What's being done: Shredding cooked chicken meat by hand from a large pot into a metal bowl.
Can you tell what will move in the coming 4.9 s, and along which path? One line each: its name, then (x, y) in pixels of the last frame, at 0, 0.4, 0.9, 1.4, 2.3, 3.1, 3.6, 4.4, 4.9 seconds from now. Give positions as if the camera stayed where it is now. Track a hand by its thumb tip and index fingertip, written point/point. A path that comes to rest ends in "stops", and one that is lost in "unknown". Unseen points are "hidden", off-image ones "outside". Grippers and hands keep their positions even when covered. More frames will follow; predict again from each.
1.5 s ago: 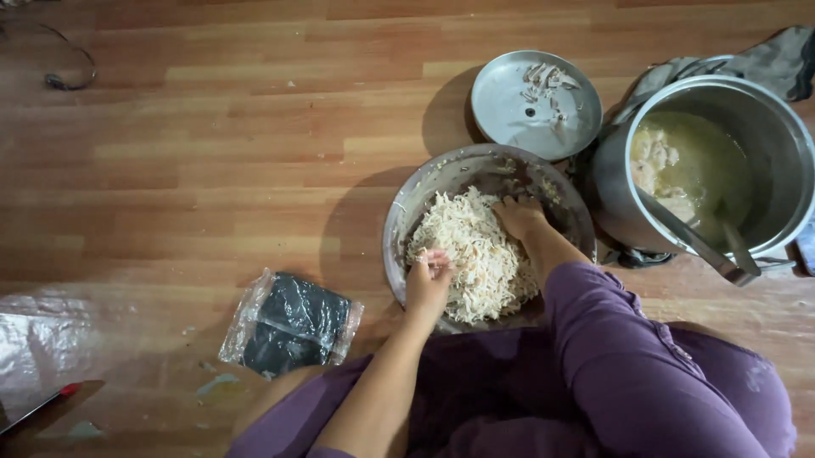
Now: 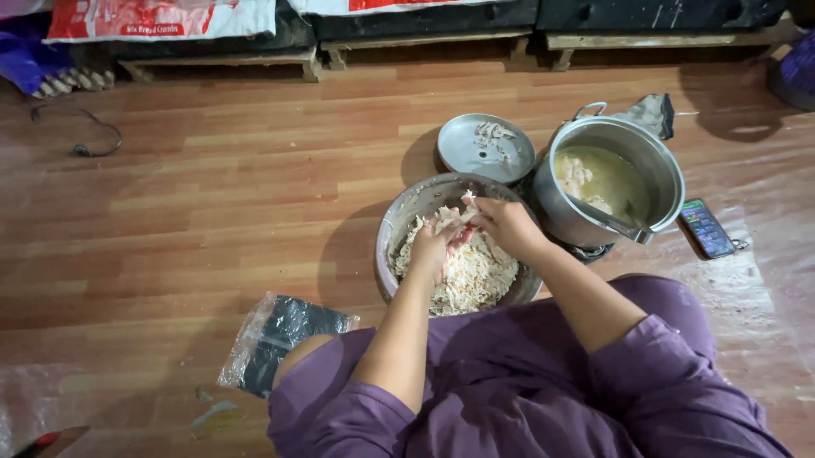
cooked chicken piece: (456, 221) (465, 217) (465, 218) (458, 227) (422, 221) (452, 236) stops
left hand: (456, 228)/(444, 214) (465, 225)/(455, 211) (474, 220)/(461, 214) (466, 239)/(463, 235) (436, 220)/(431, 214) (464, 246)/(455, 251) (463, 236)/(458, 250) (460, 239)/(449, 228) (460, 242)/(448, 242)
right hand: (470, 223)/(474, 206) (481, 219)/(479, 210) (480, 226)/(484, 220) (473, 234)/(475, 231) (481, 146)/(477, 147) (463, 251)/(472, 248) (467, 246)/(468, 236) (474, 240)/(479, 236) (474, 240)/(472, 232)

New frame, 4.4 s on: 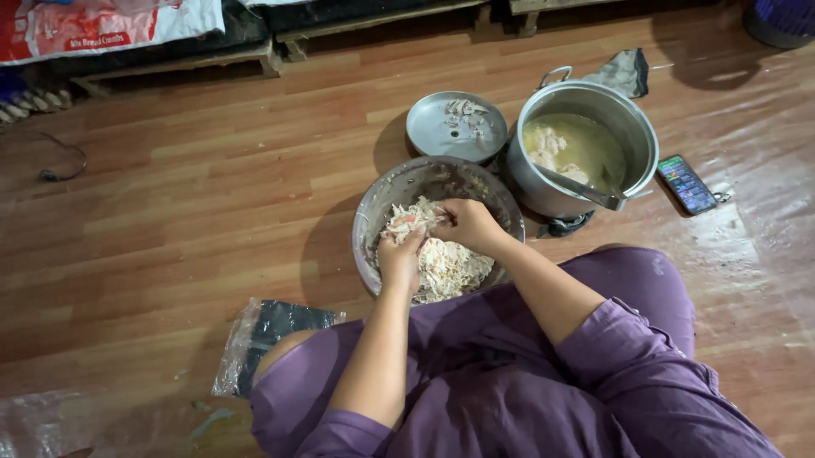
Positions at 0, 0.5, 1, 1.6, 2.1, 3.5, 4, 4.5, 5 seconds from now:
left hand: (424, 228)/(413, 218) (424, 232)/(413, 232) (432, 240)/(424, 237) (423, 244)/(416, 233) (418, 238)/(411, 241) (401, 238)/(398, 239) (421, 232)/(419, 237) (414, 227)/(410, 228) (424, 235)/(414, 228)
right hand: (438, 228)/(443, 223) (435, 228)/(434, 220) (441, 233)/(444, 222) (446, 211)/(443, 211) (432, 233)/(432, 230) (426, 237)/(422, 225) (426, 234)/(428, 228) (441, 213)/(439, 210) (434, 234)/(429, 225)

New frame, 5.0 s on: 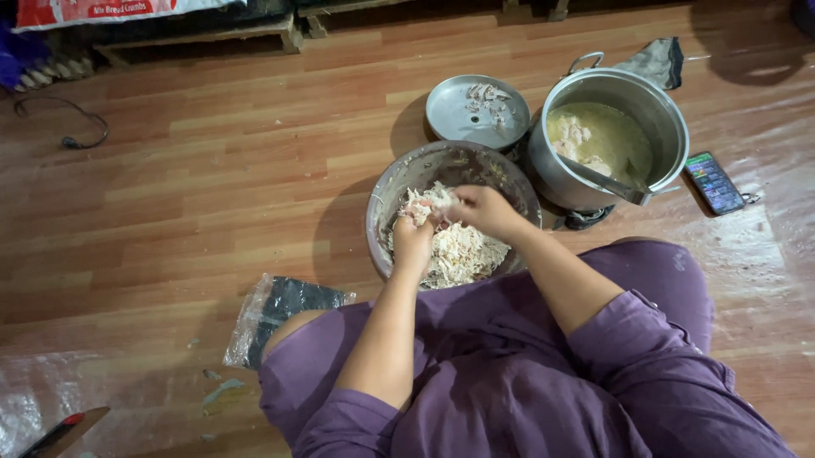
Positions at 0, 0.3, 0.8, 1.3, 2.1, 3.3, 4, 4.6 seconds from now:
left hand: (442, 218)/(432, 211) (424, 210)/(424, 208) (431, 216)/(424, 209) (431, 214)/(422, 206) (426, 214)/(424, 212) (428, 224)/(433, 219) (425, 208)/(435, 206) (442, 214)/(434, 224)
right hand: (452, 218)/(447, 208) (459, 200)/(455, 188) (441, 218)/(442, 204) (459, 195)/(455, 193) (446, 210)/(441, 209) (451, 211)/(444, 205) (437, 232)/(436, 216) (441, 219)/(441, 207)

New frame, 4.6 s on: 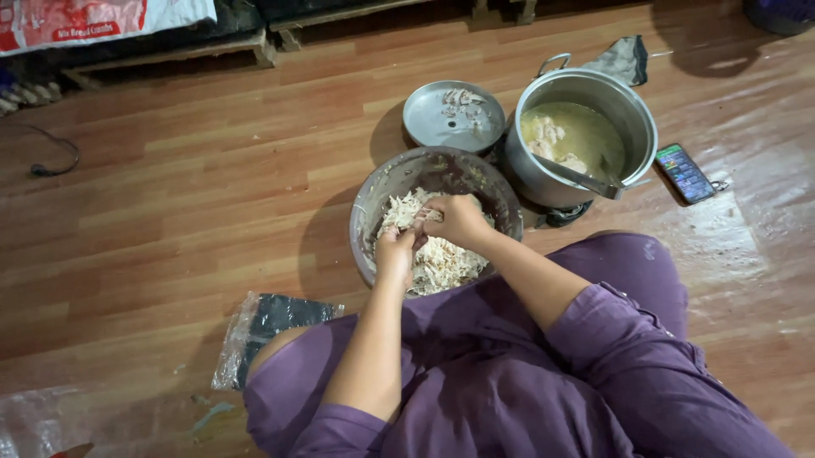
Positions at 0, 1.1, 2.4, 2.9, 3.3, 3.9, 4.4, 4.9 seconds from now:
large white cooked chicken chunk: hidden hidden hidden (471, 205) (462, 199) (408, 184) (389, 199) (410, 208)
left hand: (421, 222)/(414, 231) (416, 226)/(410, 224) (407, 219)/(403, 226) (408, 214)/(404, 232) (403, 229)/(398, 230) (401, 200)/(384, 207) (383, 197)/(377, 205) (400, 197)/(403, 214)
right hand: (422, 226)/(421, 214) (423, 216)/(424, 210) (432, 198)/(428, 202) (472, 206)/(479, 211) (459, 211)/(474, 203) (413, 197)/(414, 177) (391, 207)/(395, 196) (434, 189)/(445, 186)

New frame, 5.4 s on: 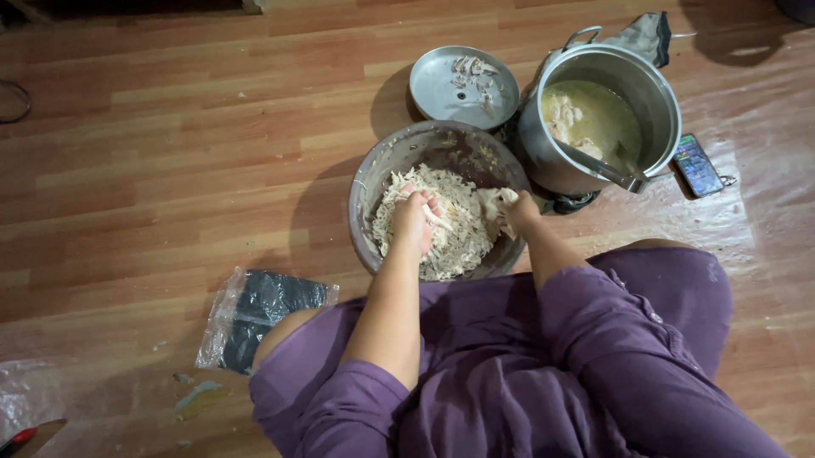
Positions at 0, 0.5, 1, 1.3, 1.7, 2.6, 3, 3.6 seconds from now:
large white cooked chicken chunk: (424, 206) (419, 189) (441, 191) (443, 189) (442, 195) (435, 186) (430, 197) (435, 202)
left hand: (426, 197)/(412, 186) (416, 184)/(407, 169) (455, 191)/(440, 184) (444, 184)/(427, 182) (445, 207)/(428, 184) (420, 196)/(414, 188) (437, 201)/(427, 196) (431, 207)/(433, 192)
right hand: (491, 204)/(506, 196) (431, 190)/(430, 200) (464, 195)/(461, 198) (461, 181)/(456, 175) (464, 196)/(456, 183) (456, 198)/(449, 187) (445, 203)/(447, 193) (443, 200)/(457, 209)

